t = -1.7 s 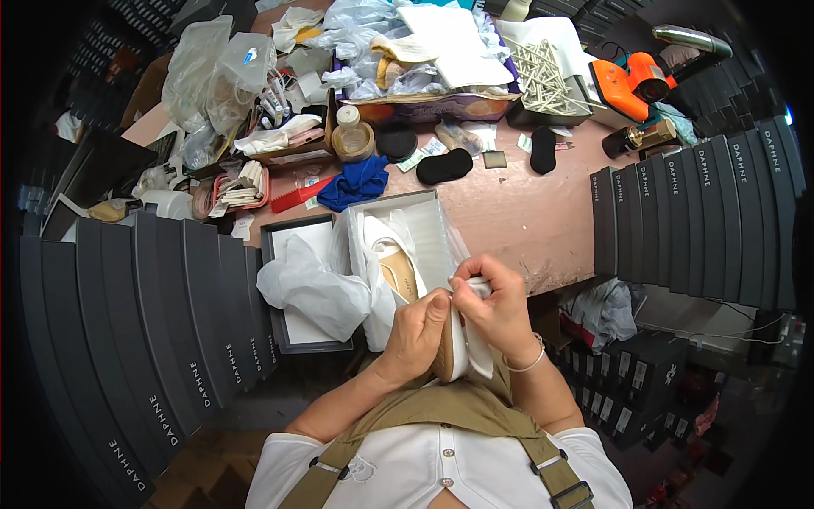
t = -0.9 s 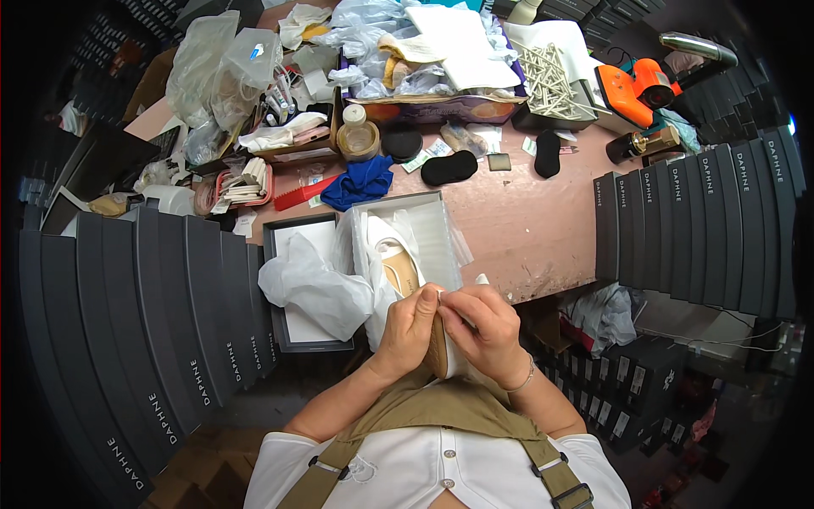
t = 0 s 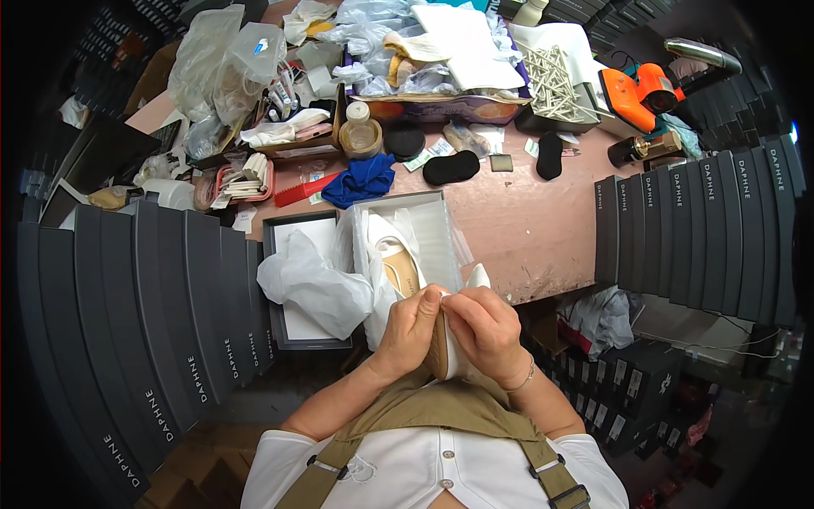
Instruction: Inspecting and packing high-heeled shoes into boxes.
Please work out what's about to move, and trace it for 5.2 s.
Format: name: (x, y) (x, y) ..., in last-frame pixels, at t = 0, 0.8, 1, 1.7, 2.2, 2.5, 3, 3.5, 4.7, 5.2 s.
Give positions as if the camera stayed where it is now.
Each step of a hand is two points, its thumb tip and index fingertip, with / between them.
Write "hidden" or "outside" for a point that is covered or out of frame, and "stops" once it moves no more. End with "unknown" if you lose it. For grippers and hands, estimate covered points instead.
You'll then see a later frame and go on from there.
white high-heeled shoe: (445, 346) (446, 342) (443, 342) (403, 329) (390, 348) (398, 304) (361, 298) (368, 307) (458, 285) (387, 281)
small white wiping cloth: (478, 282) (487, 352) (507, 263) (497, 208) stops
left hand: (432, 287)/(449, 301) (425, 284)/(447, 306) (413, 278)/(443, 305) (331, 256)/(399, 282) (319, 292)/(369, 288) (342, 309)/(350, 277) (358, 299)/(379, 297) (365, 305)/(390, 303) (352, 320)/(345, 280) (294, 229)/(302, 214)
right hand: (449, 311)/(449, 301) (464, 325)/(462, 319) (498, 219)/(500, 205) (435, 389)/(421, 334) (423, 405)/(412, 352) (415, 382)/(423, 321) (395, 370)/(390, 340) (401, 357)/(395, 336) (454, 358)/(459, 311) (423, 354)/(408, 299)

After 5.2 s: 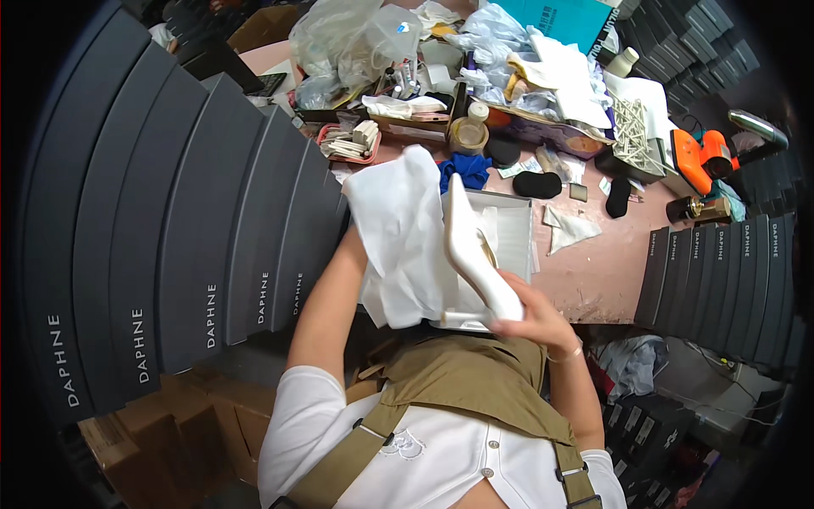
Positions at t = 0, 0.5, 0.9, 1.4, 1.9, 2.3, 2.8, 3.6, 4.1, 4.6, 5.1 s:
white high-heeled shoe: (476, 261) (477, 253) (496, 264) (459, 270) (419, 262) (412, 237) (396, 232) (382, 236) stops
white high-heeled shoe: (486, 248) (486, 248) (486, 248) (486, 248) (486, 248) (486, 248) (524, 249) (578, 251) (577, 275) (610, 285) (593, 292)
white translucent shoe bag: (401, 238) (387, 248) (390, 233) (408, 226) (389, 258) (410, 260) (429, 257) (404, 251) stops
white translucent shoe bag: (482, 229) (482, 229) (482, 229) (482, 229) (482, 229) (482, 229) (482, 229) (482, 229) (482, 269) (481, 162) (476, 216)
left hand: (399, 193)/(408, 183) (367, 305)/(358, 283) (356, 239)/(356, 229) (377, 269)/(386, 251) (387, 291)/(393, 277) (413, 314)/(423, 304) (408, 328)/(385, 290) (447, 303)/(451, 285) (475, 228)/(469, 227) (403, 117)/(414, 139) (445, 256)/(436, 251)
right hand: (497, 329)/(493, 279) (508, 276)/(482, 269) (552, 288)/(511, 290) (467, 301)/(457, 280) (439, 276)/(417, 267) (416, 301)/(416, 273) (399, 281)/(400, 258) (562, 304)/(570, 297) (550, 315)/(565, 300) (624, 328)/(610, 306) (606, 325)/(584, 304)

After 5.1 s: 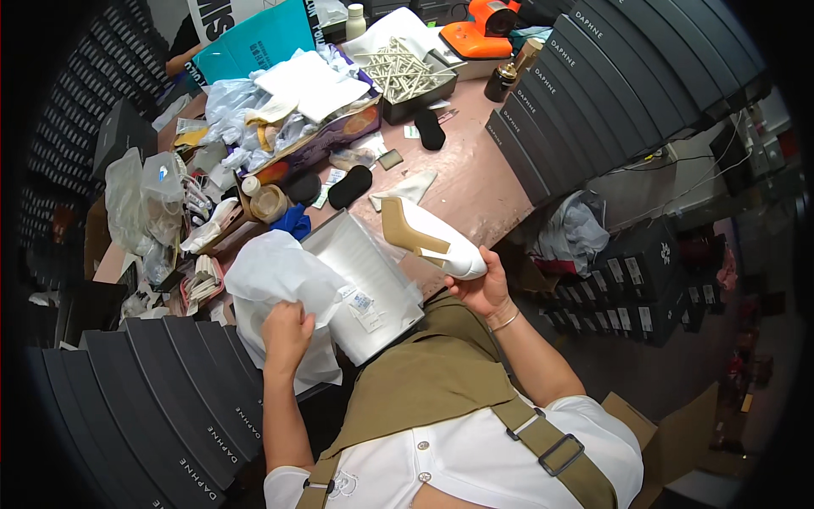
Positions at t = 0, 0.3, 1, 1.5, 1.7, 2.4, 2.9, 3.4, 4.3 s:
white high-heeled shoe: (267, 337) (267, 337) (267, 337) (267, 337) (267, 337) (267, 337) (270, 348) (293, 356) (353, 290)
white high-heeled shoe: (432, 239) (406, 249) (376, 337) (382, 287) (376, 290) (457, 216) (427, 220) stops
white translucent shoe bag: (318, 363) (318, 363) (318, 363) (318, 363) (318, 363) (318, 363) (268, 354) (293, 359) (356, 295)
white translucent shoe bag: (282, 280) (261, 288) (278, 256) (297, 272) (300, 278) (467, 219) (428, 225) stops
left hand: (310, 316)/(301, 318) (288, 324)/(288, 307) (304, 317)/(297, 296) (344, 330)/(333, 298) (360, 333)/(351, 304) (441, 345)/(438, 312) (295, 381)/(292, 377) (292, 383)/(298, 363) (359, 357)/(357, 360)
right hand: (484, 245)/(449, 248) (463, 252)/(427, 256) (453, 317)/(429, 314) (449, 249)/(414, 267) (442, 257)/(406, 269) (441, 254)/(435, 241) (298, 336)/(282, 333) (350, 364)/(345, 375) (371, 321)/(371, 295)

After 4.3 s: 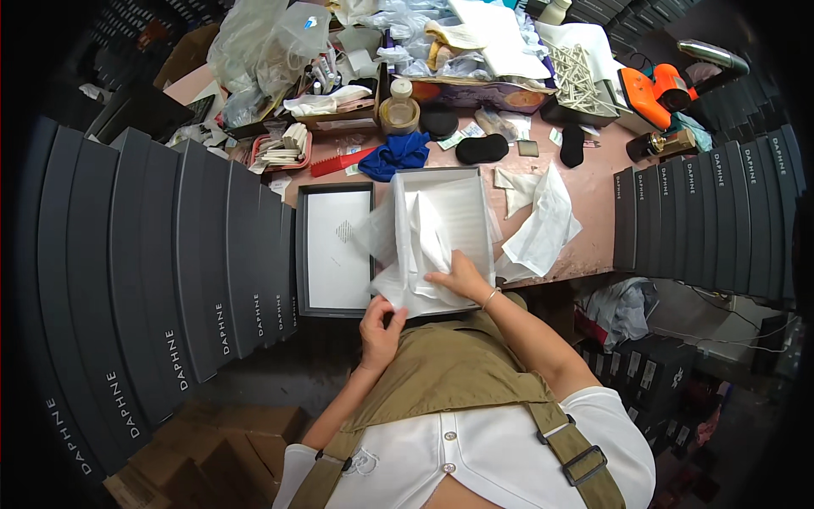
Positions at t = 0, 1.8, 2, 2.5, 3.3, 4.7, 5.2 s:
white high-heeled shoe: (429, 242) (398, 243) (398, 243) (398, 243) hidden hidden hidden
white high-heeled shoe: (544, 225) (425, 216) (429, 224) (429, 227) hidden hidden hidden
white translucent shoe bag: (430, 248) (398, 247) (398, 247) (398, 247) hidden hidden hidden
white translucent shoe bag: (542, 229) (425, 216) (429, 224) (429, 227) hidden hidden hidden
grey shoebox base with white interior: (443, 242) (443, 242) (443, 242) (443, 242) (443, 242) (591, 240) (586, 237)
grey DAPHNE shoebox lid: (336, 249) (336, 249) (336, 249) (336, 249) (336, 232) (613, 239) (612, 237)
translucent foam liner sheet: (462, 233) (467, 217) (471, 226) (492, 234) (420, 241) hidden hidden
left hand: (408, 309)/(403, 310) (430, 232)/(424, 224) (448, 239)/(432, 223) (446, 244)/(428, 225) (343, 302)/(350, 288) (518, 312)/(526, 291) (399, 285)/(392, 259)
right hand: (428, 279)/(439, 255) (433, 258)/(435, 230) (477, 238)/(482, 231) (507, 225)/(501, 213) (409, 302)/(403, 276) (645, 246)/(651, 235) unknown

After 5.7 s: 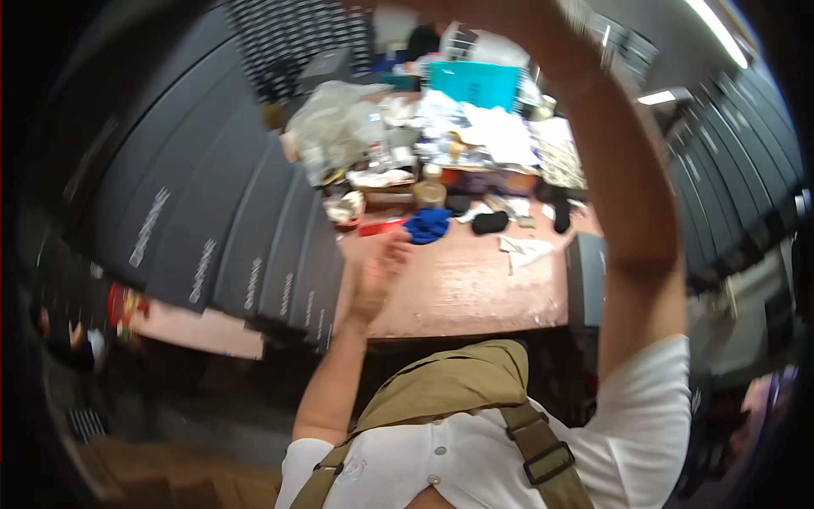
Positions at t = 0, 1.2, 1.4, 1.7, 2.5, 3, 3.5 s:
grey shoebox base with white interior: hidden (456, 319) (452, 347) (445, 297) stops
grey DAPHNE shoebox lid: hidden (451, 294) (446, 289) (364, 296) (354, 299) stops
translucent foam liner sheet: hidden hidden hidden (444, 279) (396, 300) (405, 282) (403, 295)
shoe wrapped in white bag: hidden hidden hidden hidden (441, 285) (493, 280) (531, 268)
left hand: (397, 254)/(404, 230) (414, 299)/(419, 305) (398, 296)/(386, 289) (351, 310)/(333, 280) (411, 313)/(400, 307) (423, 297)/(417, 282) (453, 270)/(449, 260)

